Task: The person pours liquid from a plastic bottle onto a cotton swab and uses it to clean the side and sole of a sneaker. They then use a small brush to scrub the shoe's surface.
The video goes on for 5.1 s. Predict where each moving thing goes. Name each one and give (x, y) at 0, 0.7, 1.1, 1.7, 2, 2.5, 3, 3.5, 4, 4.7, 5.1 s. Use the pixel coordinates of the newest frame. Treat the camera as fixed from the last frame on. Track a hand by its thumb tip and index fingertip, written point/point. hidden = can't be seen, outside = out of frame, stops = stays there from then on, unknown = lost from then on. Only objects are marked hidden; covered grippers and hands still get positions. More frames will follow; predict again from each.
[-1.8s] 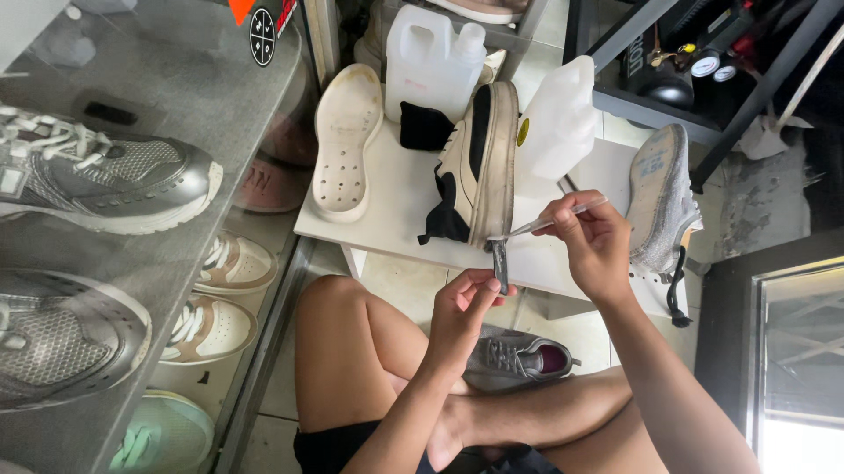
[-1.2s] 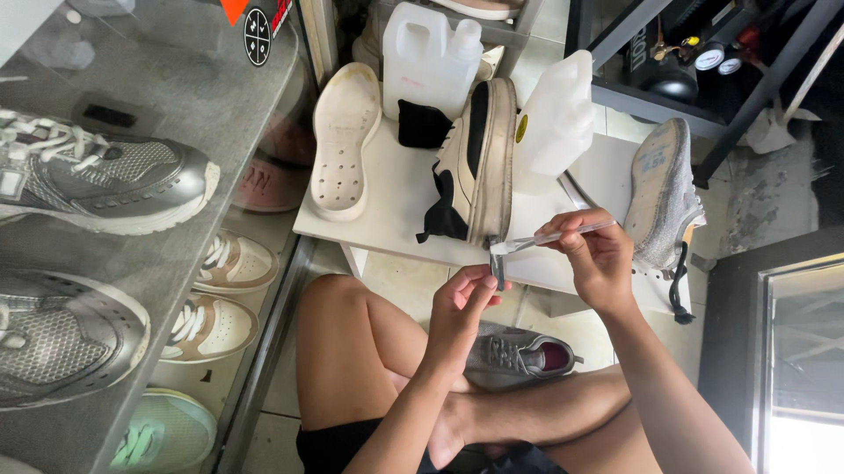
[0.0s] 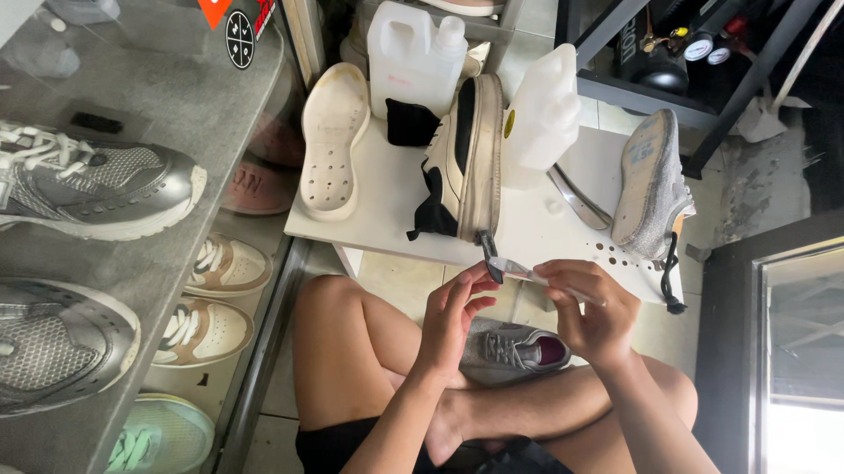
small white-handled brush: (543, 279) (540, 314) (545, 318) (565, 292) (569, 273) (559, 262) (549, 258) (545, 248) (558, 228) (541, 239) (554, 223)
left hand: (468, 282)/(492, 267) (486, 284)/(499, 275) stops
right hand: (549, 291)/(551, 290) (549, 327)/(549, 326) (559, 329)/(557, 334) (596, 304)/(602, 306) (593, 277)/(590, 276) (584, 252)/(576, 257) (562, 243)/(560, 251) (559, 234)/(555, 243) (579, 216)/(571, 222) (551, 225)/(552, 234) (571, 213)/(566, 222)

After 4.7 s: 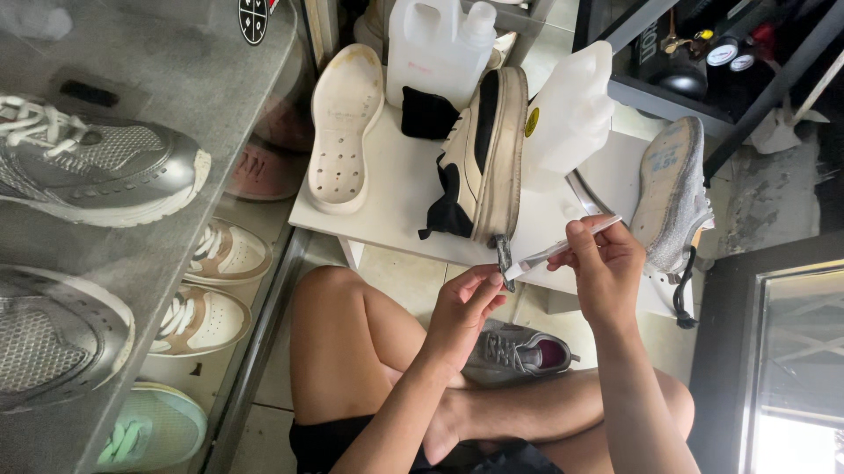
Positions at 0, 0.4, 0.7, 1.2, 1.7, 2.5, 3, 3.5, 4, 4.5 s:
small white-handled brush: (563, 245) (578, 229) (575, 257) (559, 218) (565, 252) (564, 222) (561, 239) (545, 222) (546, 234) (557, 285)
right hand: (575, 232)/(574, 241) (598, 220)/(591, 229) (591, 240)/(589, 249) (576, 206)/(571, 213) (575, 238)/(576, 246) (583, 214)/(580, 222) (585, 235)/(580, 232) (555, 213)/(558, 219) (557, 230)/(562, 238) (581, 290)/(574, 290)

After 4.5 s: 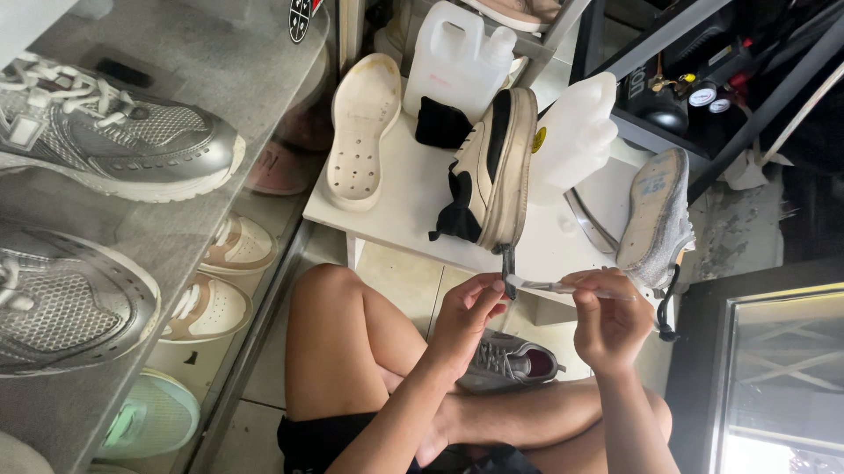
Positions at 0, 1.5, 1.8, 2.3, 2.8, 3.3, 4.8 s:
small white-handled brush: (561, 287) (540, 224) (542, 219) (558, 232) (574, 231) (556, 177) (549, 247)
right hand: (584, 292)/(577, 292) (544, 217)/(546, 225) (535, 221)/(538, 231) (572, 226)/(573, 233) (590, 223)/(583, 234) (559, 166)/(567, 179) (514, 291)/(543, 273)

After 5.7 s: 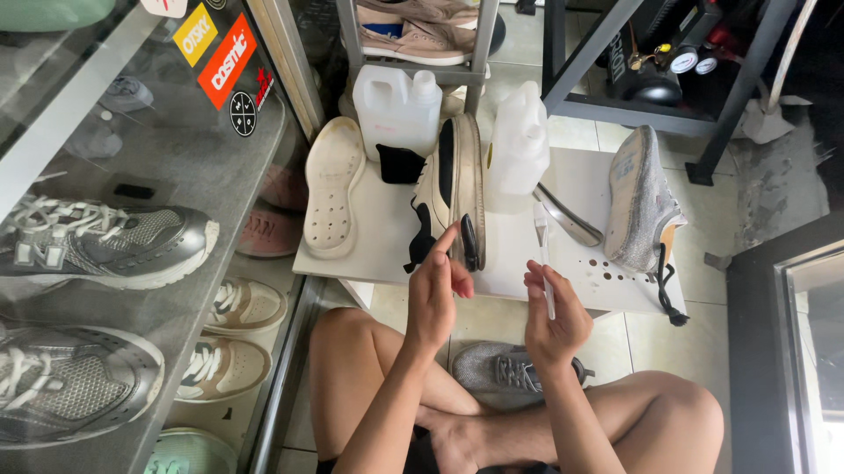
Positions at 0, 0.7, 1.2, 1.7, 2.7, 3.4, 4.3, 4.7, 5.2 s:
small white-handled brush: (545, 263) (601, 227) (543, 251) (535, 248) stops
small white bottle cap: (542, 224) (542, 224) (542, 224) (538, 197) (526, 128) hidden hidden hidden hidden
left hand: (441, 261)/(459, 234) (406, 241)/(413, 226) (398, 206)/(406, 202) (394, 206)/(406, 203) (396, 207)/(411, 205) (394, 205)/(409, 205) (402, 209)/(415, 207) stops
right hand: (535, 292)/(546, 274) (609, 275)/(590, 251) (556, 256)/(560, 253) (547, 237)/(539, 223) (543, 136)/(543, 120) (523, 145)/(517, 125) (521, 156)/(528, 133) (508, 176)/(529, 140) (521, 140)/(529, 136)

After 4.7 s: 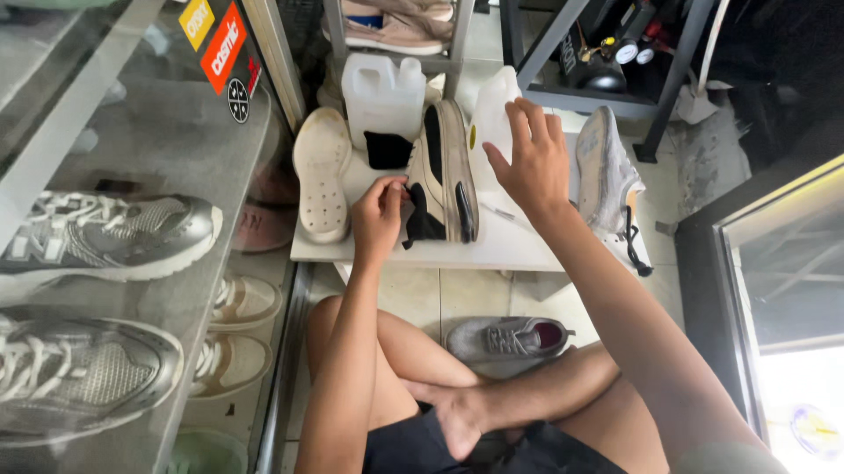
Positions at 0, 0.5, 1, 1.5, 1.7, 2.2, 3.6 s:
cream and black sneaker: (442, 172) (442, 172) (442, 172) (442, 172) (442, 172) (443, 177) (601, 142)
white plastic jug with yellow sticker: (494, 126) (494, 126) (494, 126) (494, 126) (494, 126) (506, 122) (768, 246)
small white bottle cap: hidden hidden hidden hidden hidden (537, 102) (840, 247)
left hand: (398, 192)/(408, 189) (400, 190)/(409, 186) (402, 188)/(410, 184) (400, 184)/(410, 181) (399, 184)/(408, 182) (410, 186)/(410, 220) (573, 166)/(574, 164)
right hand: (492, 152)/(511, 117) (503, 118)/(510, 114) (504, 116)/(510, 120) (510, 125)/(508, 110) (478, 146)/(514, 109) (499, 139)/(544, 106) (769, 258)/(829, 254)

